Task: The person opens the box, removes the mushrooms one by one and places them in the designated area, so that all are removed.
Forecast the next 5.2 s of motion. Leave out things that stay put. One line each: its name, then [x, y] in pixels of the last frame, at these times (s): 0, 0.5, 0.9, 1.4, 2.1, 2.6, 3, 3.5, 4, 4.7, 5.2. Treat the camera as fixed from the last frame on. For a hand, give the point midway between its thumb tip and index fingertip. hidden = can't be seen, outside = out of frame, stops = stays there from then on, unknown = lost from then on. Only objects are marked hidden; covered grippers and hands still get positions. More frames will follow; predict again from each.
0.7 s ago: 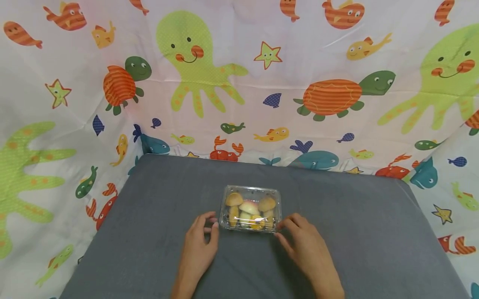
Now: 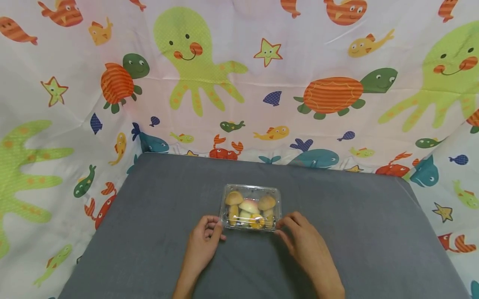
right hand: [278, 230] [278, 227] [279, 226] [279, 226] [282, 218] [287, 199] [288, 189] [288, 177] [287, 173] [283, 176] [282, 179]

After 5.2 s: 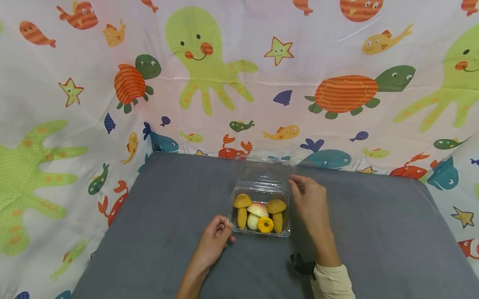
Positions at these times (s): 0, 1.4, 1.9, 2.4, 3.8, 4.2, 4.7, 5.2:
right hand: [292, 179] [290, 181] [290, 183] [288, 186] [277, 196] [275, 206] stops

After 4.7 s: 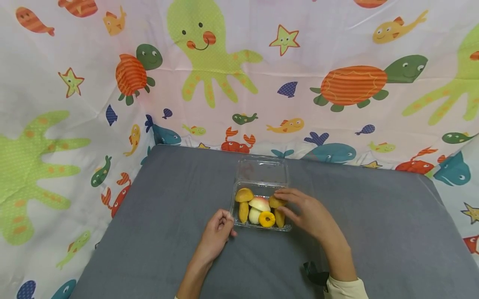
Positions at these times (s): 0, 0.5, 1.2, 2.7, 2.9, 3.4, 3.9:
brown-capped mushroom: [278, 208] [279, 208] [281, 204] [305, 197] [304, 197] [304, 197] [304, 201]
right hand: [278, 203] [280, 202] [283, 196] [308, 189] [307, 189] stops

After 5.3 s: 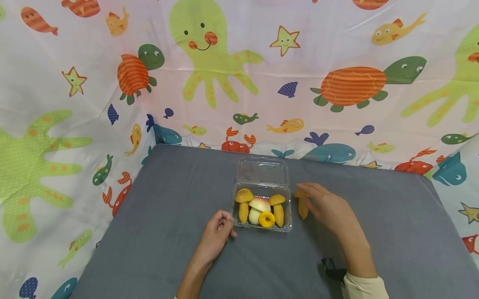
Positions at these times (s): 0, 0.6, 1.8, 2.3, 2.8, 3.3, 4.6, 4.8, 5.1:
small yellow chanterelle mushroom: [266, 219] [266, 219] hidden [261, 222] [262, 221] [266, 212] [299, 194] [308, 192] [317, 193]
right hand: [302, 194] [288, 207] [273, 225] [273, 224] [273, 222] [280, 215] [307, 193] [316, 191] [325, 193]

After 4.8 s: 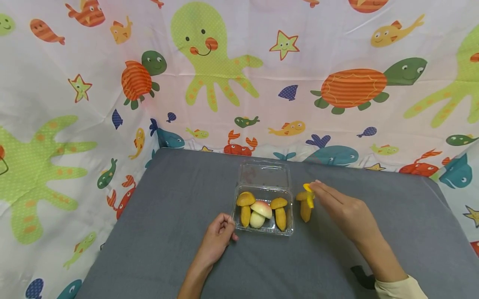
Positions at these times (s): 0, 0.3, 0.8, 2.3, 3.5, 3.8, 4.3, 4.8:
small yellow chanterelle mushroom: [309, 194] [319, 195] [324, 199] [323, 207] stops
right hand: [317, 193] [326, 195] [330, 197] [325, 204] [327, 199] [331, 192] [341, 173] [321, 164]

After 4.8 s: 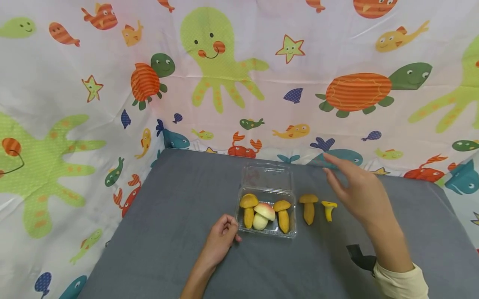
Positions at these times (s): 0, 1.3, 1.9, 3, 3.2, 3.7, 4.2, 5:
brown-capped mushroom: [249, 209] [249, 209] [248, 210] [247, 210] [248, 209] [251, 207] [259, 201] [284, 192]
right hand: [325, 166] [253, 195] [247, 203] [248, 200] [249, 200] [250, 198] [261, 192] [288, 183]

